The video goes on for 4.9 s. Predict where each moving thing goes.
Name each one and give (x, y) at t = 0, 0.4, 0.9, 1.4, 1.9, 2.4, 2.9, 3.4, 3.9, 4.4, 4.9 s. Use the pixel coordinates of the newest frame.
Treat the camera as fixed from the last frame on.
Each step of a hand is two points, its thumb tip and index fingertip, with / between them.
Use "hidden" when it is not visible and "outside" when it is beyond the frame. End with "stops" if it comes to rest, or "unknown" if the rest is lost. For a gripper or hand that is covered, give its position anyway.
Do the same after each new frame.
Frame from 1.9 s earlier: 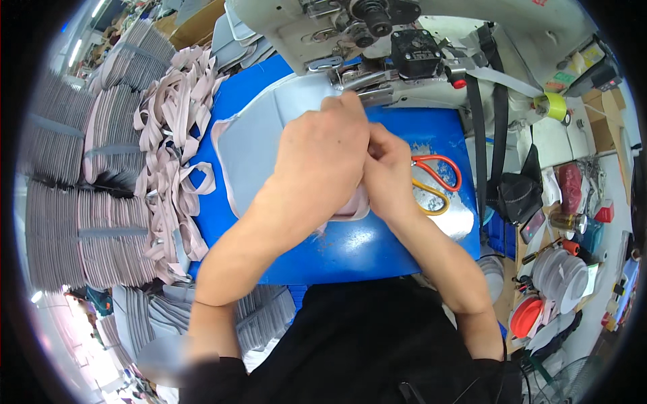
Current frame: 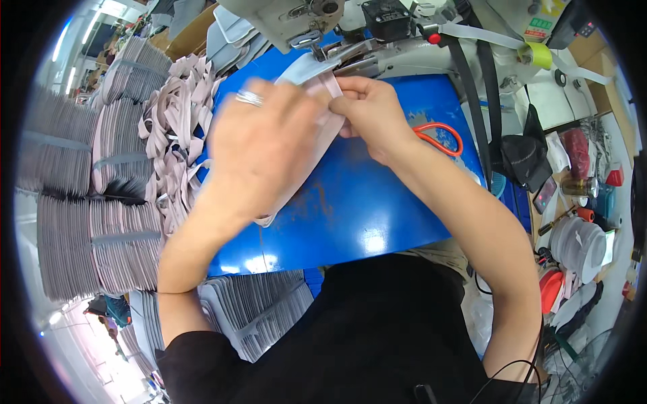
light blue padded pouch with pink inside: (298, 116) (274, 129) (275, 131) (275, 136) (298, 144) (295, 148) (272, 98) (279, 89) (276, 105) (232, 96) (234, 122)
left hand: (304, 118)/(335, 80) (259, 100)/(304, 76) (284, 106)/(309, 74) (311, 116)/(317, 77) (356, 149)/(346, 115) (366, 200)/(376, 189) (335, 134)/(341, 118) (267, 128)/(290, 81) (252, 114)/(299, 90) (273, 104)/(296, 80) (311, 125)/(307, 98)
right hand: (328, 106)/(322, 91) (327, 102)/(323, 90) (327, 86)/(322, 82) (331, 92)/(329, 79) (359, 155)/(349, 123) (374, 173)/(362, 159) (338, 110)/(328, 99) (320, 82)/(324, 84) (333, 105)/(331, 92) (327, 87)/(329, 83) (332, 87)/(328, 83)

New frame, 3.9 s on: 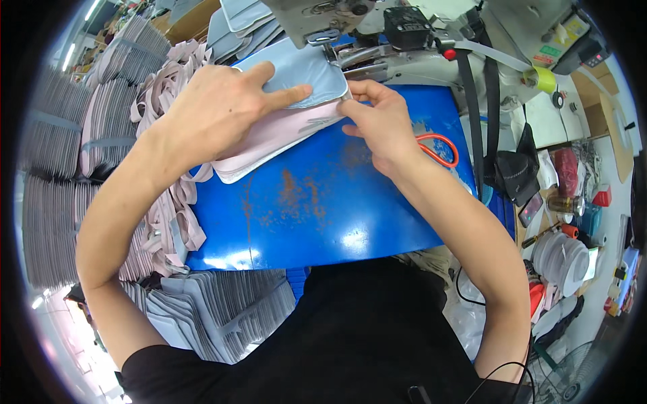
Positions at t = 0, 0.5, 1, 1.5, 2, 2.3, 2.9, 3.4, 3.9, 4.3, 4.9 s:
light blue padded pouch with pink inside: (281, 99) (237, 85) (235, 112) (291, 114) (281, 137) (266, 134) (248, 101) (263, 91) (240, 79) (242, 99) (222, 110)
left hand: (256, 106)/(308, 86) (280, 98)/(306, 76) (316, 124)/(315, 96) (340, 128)/(337, 83) (302, 121)/(309, 109) (340, 154)/(357, 141) (329, 100)/(342, 88) (291, 116)/(320, 80) (291, 104)/(325, 83) (292, 92)/(323, 74) (307, 92)/(320, 70)
right hand: (338, 105)/(337, 92) (334, 86)/(335, 83) (339, 87)/(334, 82) (349, 125)/(347, 101) (345, 143)/(338, 113) (355, 144)/(342, 125) (335, 94)/(328, 85) (326, 96)/(328, 83) (334, 92)/(332, 80) (332, 96)/(332, 90) (329, 85)/(330, 86)

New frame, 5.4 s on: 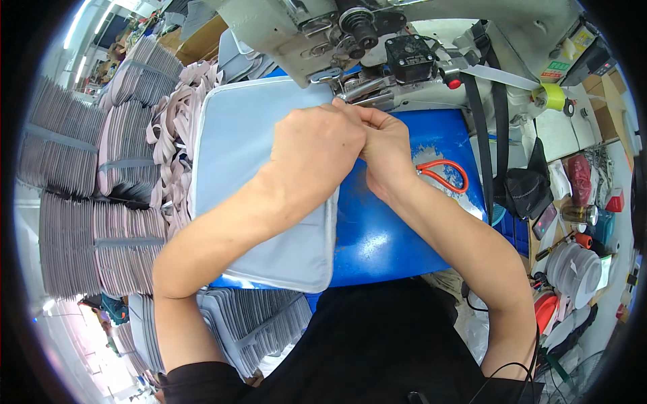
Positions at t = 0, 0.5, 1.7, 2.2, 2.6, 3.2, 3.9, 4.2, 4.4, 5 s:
light blue padded pouch with pink inside: (263, 177) (318, 185) (294, 165) (303, 173) (292, 161) (274, 124) (265, 156) (264, 159) (267, 157) (258, 107)
scissors with red and yellow handles: (433, 175) (433, 175) (433, 175) (433, 175) (433, 175) (433, 175) (433, 175) (422, 180) (427, 190) (376, 148)
left hand: (336, 134)/(335, 112) (342, 141)/(336, 121) (250, 181)/(238, 157) (259, 210)/(246, 184) (250, 190)/(234, 166) (230, 143)/(226, 126) (250, 187)/(238, 167) (247, 189)/(238, 169) (246, 184)/(239, 167) (234, 125)/(227, 111)
right hand: (340, 110)/(339, 112) (358, 126)/(361, 122) (446, 94)/(439, 102) (368, 174)/(365, 150) (369, 151)/(352, 136) unknown

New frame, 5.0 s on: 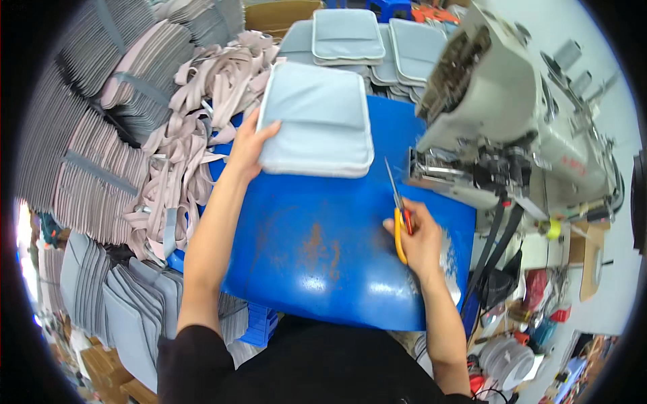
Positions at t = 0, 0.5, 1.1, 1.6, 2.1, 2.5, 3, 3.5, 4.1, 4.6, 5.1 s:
light blue padded pouch with pink inside: (316, 121) (325, 25) stops
scissors with red and yellow handles: (398, 210) (412, 223) (403, 207) (395, 215) stops
pink zipper loop with gray patch: (170, 226) (170, 226) (170, 226) (136, 199) (270, 261) (299, 225) (314, 229) (325, 239) (351, 244) (327, 236) (333, 237)
gray-blue panel with mesh pocket: hidden hidden hidden hidden hidden hidden hidden hidden (314, 309) (316, 293) (317, 281)
left hand: (280, 123)/(275, 103) (312, 111)/(313, 100) (156, 204)/(147, 206) (143, 182)/(152, 182) (281, 263)/(290, 241) (161, 104)/(161, 91) unknown
right hand: (384, 224)/(401, 203) (402, 233)/(418, 217) (403, 230)/(408, 211) (391, 241)/(392, 226) (304, 245)/(293, 221) (347, 257)/(339, 245) (355, 258)/(346, 233) (335, 242)/(322, 233) (318, 268)/(321, 263) (333, 267)/(348, 263) (355, 271)/(357, 265)

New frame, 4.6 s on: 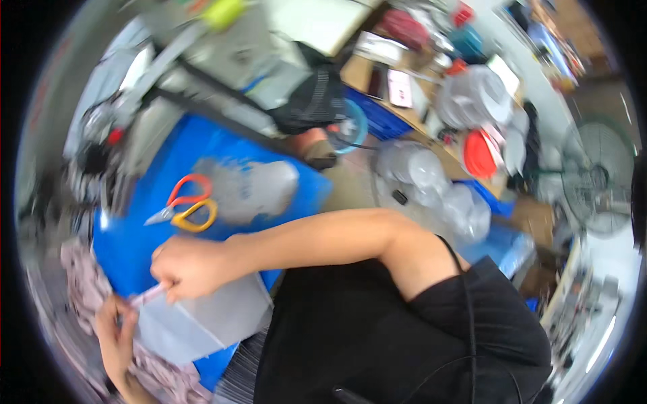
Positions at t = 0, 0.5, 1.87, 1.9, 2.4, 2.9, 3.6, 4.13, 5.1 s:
pink zipper loop with gray patch: (150, 295) (156, 283) hidden hidden hidden (187, 260) (153, 233) (159, 215) (182, 253)
gray-blue panel with mesh pocket: (202, 318) (179, 322) (144, 268) (145, 267) (142, 256) (118, 249) (87, 235) (111, 268) (102, 257)
left hand: (135, 311)/(125, 316) (136, 313)/(130, 314) (97, 198)/(91, 180) (97, 196)/(91, 178) (102, 202)/(85, 184) (150, 293)/(137, 255) (100, 259)/(104, 224) (123, 246)/(115, 214) (126, 284)/(122, 242)
right hand: (177, 299)/(181, 283) (181, 288)/(180, 280) (133, 215)/(138, 215) (133, 214)/(138, 214) (126, 202)/(132, 200) (137, 203)/(138, 204) (130, 202)/(129, 199) (130, 202)/(127, 201) (156, 227)/(135, 210)

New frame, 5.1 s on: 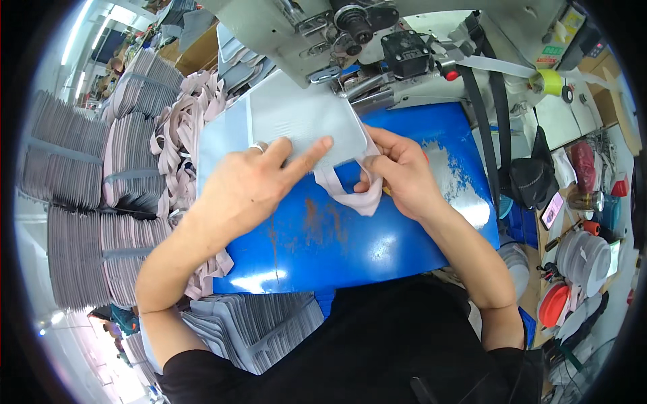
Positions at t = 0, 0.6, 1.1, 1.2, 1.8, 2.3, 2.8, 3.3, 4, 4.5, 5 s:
pink zipper loop with gray patch: (356, 197) (343, 159) (375, 208) (365, 152) (398, 246) (358, 202) (332, 166) (368, 185) (353, 134) (374, 171) (362, 171)
gray-blue panel with mesh pocket: (278, 131) (258, 108) (335, 203) (350, 201) (324, 183) (293, 130) (275, 93) (274, 146) (307, 143) (317, 151) (303, 131)
left hand: (281, 176)/(326, 143) (285, 136)/(317, 109) (358, 142)/(348, 114) (358, 153)/(347, 118) (320, 263)/(366, 233) (299, 195)/(349, 163) (287, 125)/(320, 103) (336, 142)/(336, 115) (304, 192)/(314, 153) (347, 201)/(365, 173) (341, 175)/(362, 146)
right hand: (365, 161)/(349, 128) (355, 137)/(339, 116) (365, 142)/(351, 134) (372, 152)/(360, 146) (395, 215)/(380, 204) (362, 161)/(351, 149) (348, 117)/(341, 113) (351, 121)/(343, 114) (354, 191)/(370, 181) (375, 176)/(369, 149) (362, 147)/(353, 138)

